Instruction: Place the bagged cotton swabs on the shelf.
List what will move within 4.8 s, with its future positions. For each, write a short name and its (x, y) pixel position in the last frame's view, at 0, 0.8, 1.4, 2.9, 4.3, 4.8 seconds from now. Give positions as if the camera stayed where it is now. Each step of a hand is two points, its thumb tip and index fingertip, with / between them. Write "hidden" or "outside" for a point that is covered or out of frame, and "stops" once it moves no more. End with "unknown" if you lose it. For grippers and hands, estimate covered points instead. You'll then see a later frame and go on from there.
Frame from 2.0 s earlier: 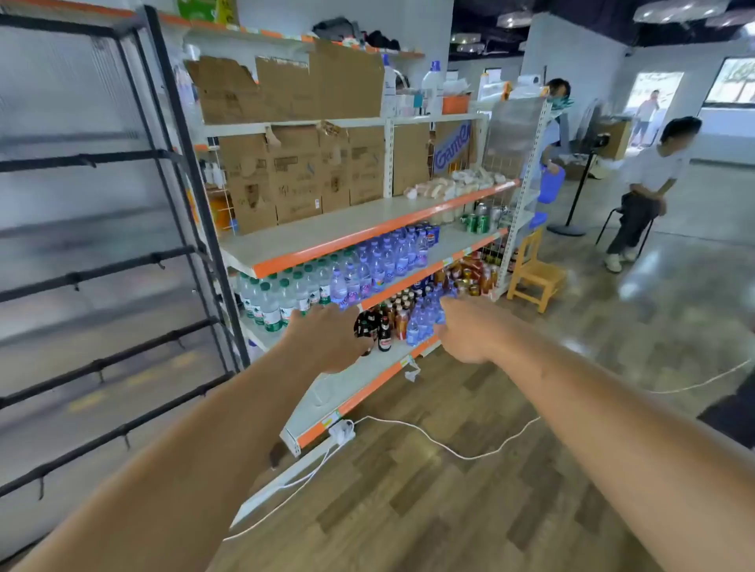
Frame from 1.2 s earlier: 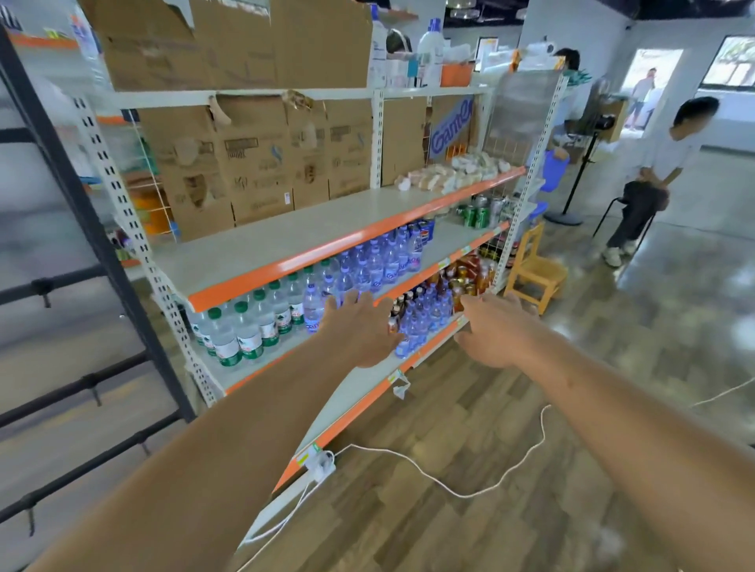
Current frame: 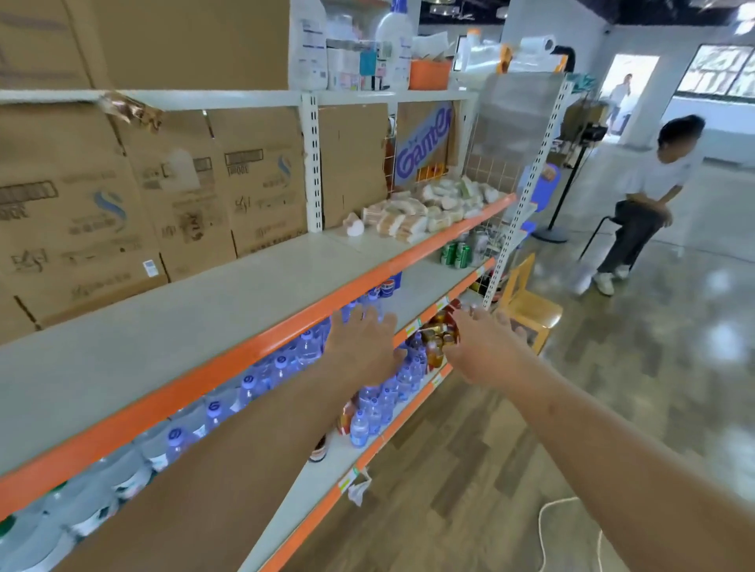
clear bag of cotton swabs: hidden (391, 223) (391, 223) (375, 235) (163, 292) (12, 345)
clear bag of cotton swabs: hidden (414, 225) (414, 225) (401, 219) (213, 255) (85, 304)
left hand: (402, 343)/(390, 308) (396, 269)/(380, 254) (402, 237)/(385, 227) (372, 235)/(369, 241) (150, 308)/(151, 304) outside
right hand: (446, 342)/(456, 314) (458, 250)/(464, 241) (441, 233)/(443, 224) (402, 227)/(400, 225) (216, 265)/(219, 264) (102, 316)/(105, 316)

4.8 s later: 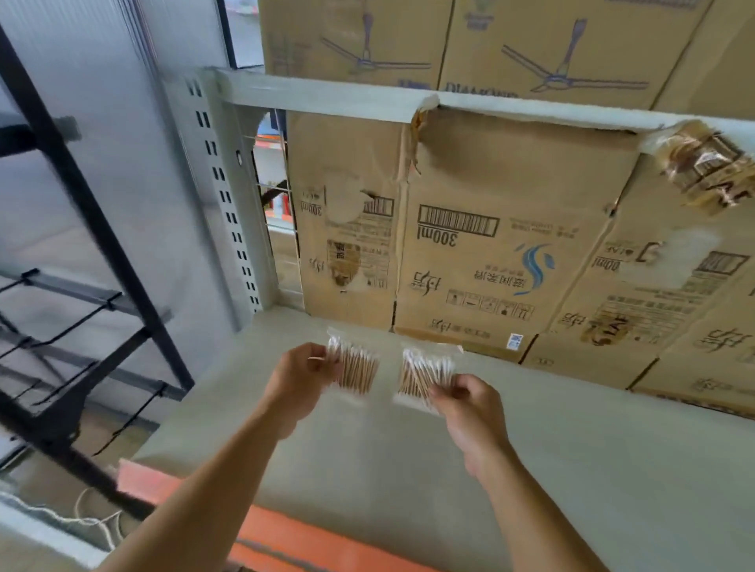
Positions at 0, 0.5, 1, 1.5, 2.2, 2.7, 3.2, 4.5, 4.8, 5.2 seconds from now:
clear bag of cotton swabs: (353, 367) (331, 324) (329, 316) stops
clear bag of cotton swabs: (425, 376) (387, 335) (376, 326) stops
left hand: (340, 360)/(338, 359) (319, 327)/(316, 319) (319, 317)/(313, 305) (322, 328)/(310, 300) (482, 401)/(475, 353) outside/(744, 485) outside outside outside outside
right hand: (430, 384)/(434, 386) (393, 346)/(393, 345) (383, 335)/(381, 334) (378, 347)/(400, 323) (548, 437)/(592, 412) outside outside outside outside outside

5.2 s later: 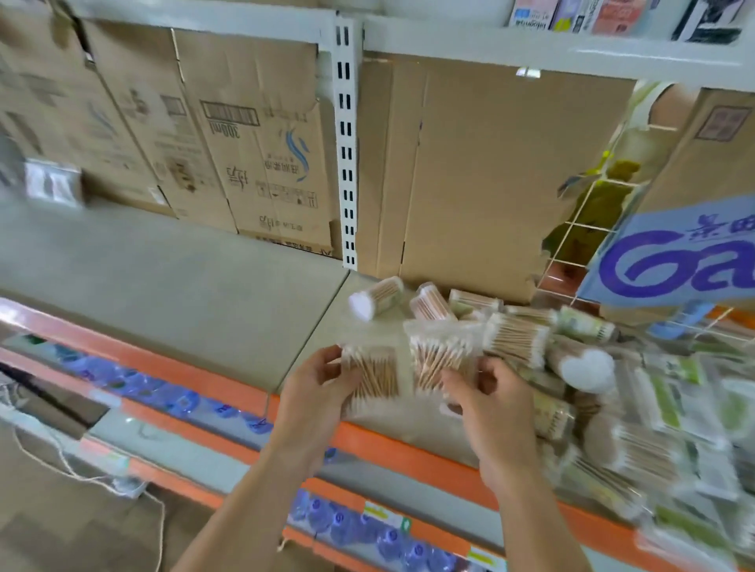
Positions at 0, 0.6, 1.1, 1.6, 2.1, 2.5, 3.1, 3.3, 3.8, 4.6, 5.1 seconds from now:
clear bag of cotton swabs: (372, 375) (110, 347) (8, 293) (12, 230) (57, 226) (78, 227) (99, 197) stops
clear bag of cotton swabs: (442, 356) (174, 330) (89, 283) (72, 229) (81, 231) (84, 222) (124, 202) (127, 200) (116, 195) stops
left hand: (357, 371)/(357, 350) (76, 344)/(88, 329) outside outside/(2, 216) (36, 205)/(48, 205) (59, 228)/(64, 213) (83, 200)/(86, 187) (84, 200)/(85, 186) (75, 206)/(75, 192) (51, 230)/(75, 210) (125, 289)/(186, 269)
right hand: (442, 372)/(449, 363) (188, 334)/(193, 334) (99, 291)/(100, 287) (83, 235)/(86, 232) (90, 238)/(90, 238) (94, 226)/(93, 224) (131, 206)/(136, 208) (132, 206)/(138, 207) (116, 197)/(143, 200) (95, 250)/(137, 235) (208, 328)/(260, 326)

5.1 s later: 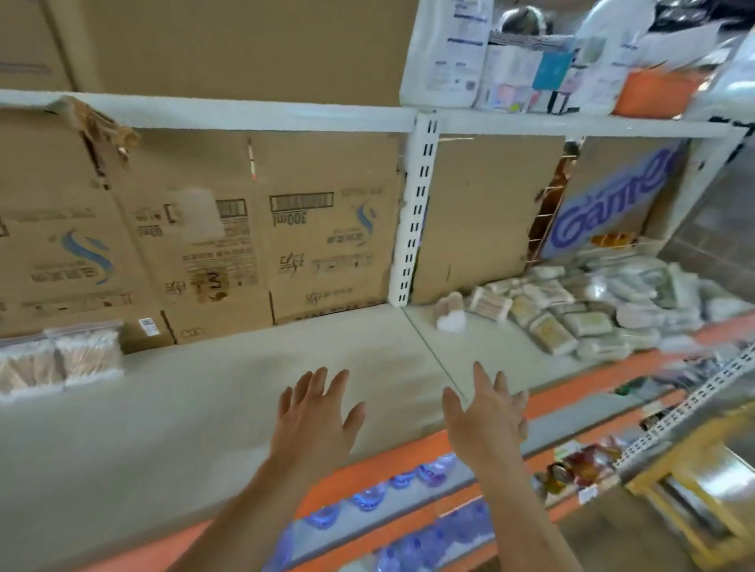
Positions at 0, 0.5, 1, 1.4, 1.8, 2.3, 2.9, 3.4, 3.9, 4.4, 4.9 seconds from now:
clear bag of cotton swabs: hidden hidden hidden hidden hidden hidden hidden hidden hidden (611, 297) (557, 281)
clear bag of cotton swabs: hidden (555, 292) (555, 292) (551, 289) (544, 293) (573, 276) (599, 266) (625, 264) (623, 265) (641, 265) (596, 263)
heart-shaped tube of cotton swabs: (449, 311) (449, 311) (449, 311) (457, 309) (467, 315) stops
heart-shaped tube of cotton swabs: hidden (590, 289) (590, 289) (590, 289) (590, 289) hidden hidden (574, 294) (583, 301) (547, 310) (547, 310)
left hand: (366, 398)/(346, 362) (511, 369)/(485, 341) (486, 304)/(462, 293) (472, 314)/(448, 303) (506, 307)/(490, 297) (561, 311)/(551, 308) (612, 333)/(598, 330) (573, 287)/(564, 281) (597, 295)/(591, 284) (612, 296)/(604, 290) (553, 264)/(542, 268)
right hand: (452, 383)/(481, 357) (602, 379)/(615, 354) (596, 318)/(595, 305) (556, 295)/(562, 293) (540, 302)/(549, 297) (577, 287)/(579, 262) (604, 275)/(607, 264) (630, 270)/(629, 270) (630, 265)/(626, 269) (645, 268)/(647, 267) (600, 273)/(603, 265)

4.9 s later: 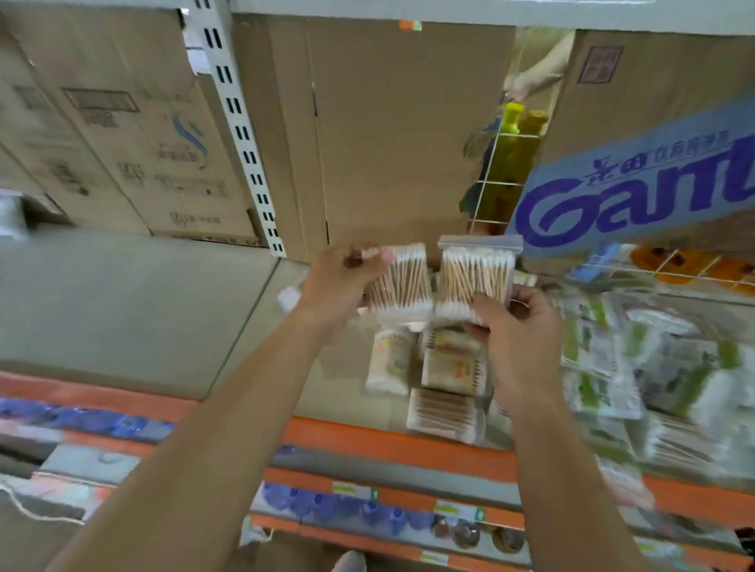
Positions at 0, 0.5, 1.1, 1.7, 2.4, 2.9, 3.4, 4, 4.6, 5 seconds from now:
clear bag of cotton swabs: (399, 283) (174, 326) outside outside (35, 219) (41, 220) (45, 220) (47, 222) (44, 222) (20, 222)
clear bag of cotton swabs: (477, 277) (233, 301) (47, 327) (31, 252) (77, 224) stops
left hand: (391, 254)/(387, 258) (161, 322)/(168, 313) outside outside (7, 220)/(6, 221) (19, 226)/(16, 215) (22, 226)/(22, 216) (19, 230)/(21, 225) (16, 236)/(20, 240) outside
right hand: (476, 296)/(487, 284) (243, 321)/(247, 315) (70, 336)/(60, 329) (39, 262)/(42, 257) (87, 233)/(87, 229) (76, 236)/(100, 221) (72, 234)/(96, 217) (72, 242)/(101, 220) (69, 253)/(96, 231) (55, 247)/(81, 222)

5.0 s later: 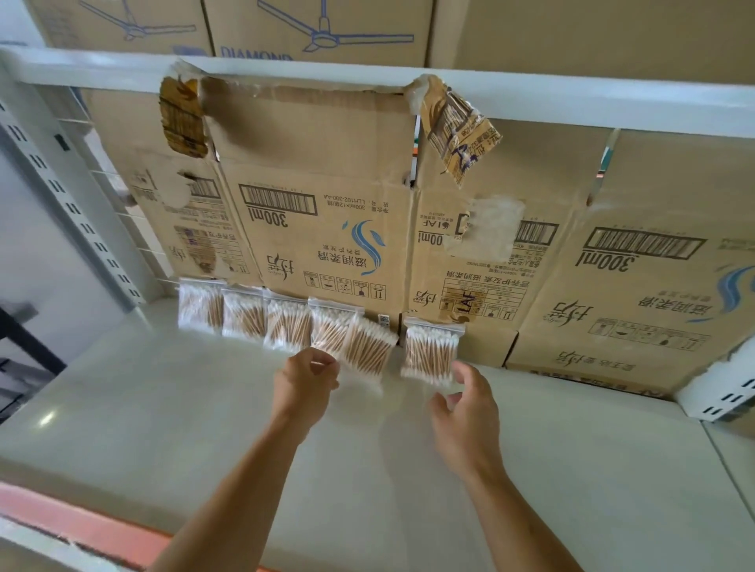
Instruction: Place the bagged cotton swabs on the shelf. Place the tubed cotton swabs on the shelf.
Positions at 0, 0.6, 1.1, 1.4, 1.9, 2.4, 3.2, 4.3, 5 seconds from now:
heart-shaped tube of cotton swabs: outside outside outside outside outside outside (708, 469) (525, 388) (518, 384)
heart-shaped tube of cotton swabs: outside outside outside outside outside outside (733, 473) (595, 413) (568, 393)
left hand: (333, 363)/(335, 366) (354, 358)/(351, 366) (384, 416)/(379, 389) (473, 490)/(466, 426) outside/(740, 509) outside (736, 504)/(702, 470) (529, 411)/(513, 390) (514, 405)/(502, 379)
right hand: (432, 393)/(452, 357) (459, 404)/(472, 373) (472, 451)/(498, 411) (574, 552)/(630, 511) outside outside (752, 489)/outside (604, 429)/(616, 429) (579, 411)/(585, 380)

